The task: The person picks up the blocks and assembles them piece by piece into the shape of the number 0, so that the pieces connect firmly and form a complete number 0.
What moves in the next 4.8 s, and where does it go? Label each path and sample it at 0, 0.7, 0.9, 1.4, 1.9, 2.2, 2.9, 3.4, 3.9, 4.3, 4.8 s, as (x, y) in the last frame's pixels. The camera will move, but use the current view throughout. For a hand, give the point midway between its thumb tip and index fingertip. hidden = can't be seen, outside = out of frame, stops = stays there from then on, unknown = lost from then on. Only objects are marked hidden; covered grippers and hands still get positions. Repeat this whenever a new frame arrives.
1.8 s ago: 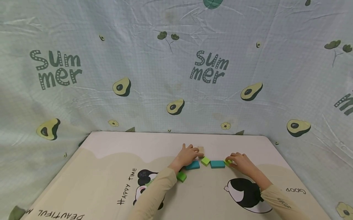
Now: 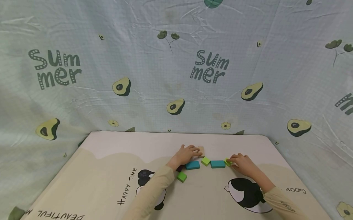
teal rectangular block: (192, 165) (192, 165) (192, 165) (192, 165) (192, 165) (192, 165) (191, 165) (195, 170) (202, 179) (203, 180) (205, 181)
right hand: (228, 164) (227, 164) (227, 164) (223, 166) (207, 170) (200, 171) (192, 169) (195, 172) (199, 180) (200, 182) (200, 183)

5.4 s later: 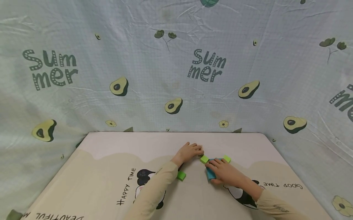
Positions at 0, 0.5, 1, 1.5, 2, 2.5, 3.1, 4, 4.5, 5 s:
teal rectangular block: (211, 172) (221, 153) (226, 146) (225, 146) (226, 149) stops
right hand: (206, 173) (217, 154) (222, 146) (222, 147) (223, 149) stops

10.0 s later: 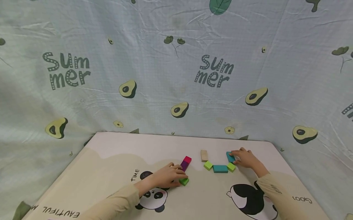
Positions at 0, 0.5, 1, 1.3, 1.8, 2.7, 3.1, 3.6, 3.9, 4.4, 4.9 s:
green square block: (184, 181) (185, 182) (186, 180) (188, 171) (191, 157) (202, 147) stops
left hand: (182, 182) (183, 182) (184, 178) (185, 170) (189, 157) (199, 146) (202, 145) (202, 145) (201, 146) (199, 147) (199, 149)

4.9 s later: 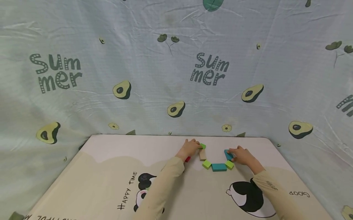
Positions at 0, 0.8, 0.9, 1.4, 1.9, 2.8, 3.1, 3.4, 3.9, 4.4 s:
left hand: (197, 148) (198, 148) (198, 148) (199, 149) (199, 148) (198, 148) (196, 147) (192, 145) (185, 158) (181, 164)

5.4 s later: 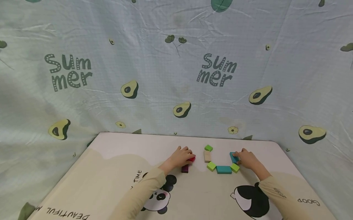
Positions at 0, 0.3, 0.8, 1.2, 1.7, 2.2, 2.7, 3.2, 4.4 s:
red square block: (192, 159) (193, 159) (193, 159) (195, 156) (208, 154) (217, 157) (221, 158) stops
left hand: (191, 160) (192, 160) (192, 160) (194, 157) (207, 156) (215, 156) (219, 157) (216, 161) (217, 160)

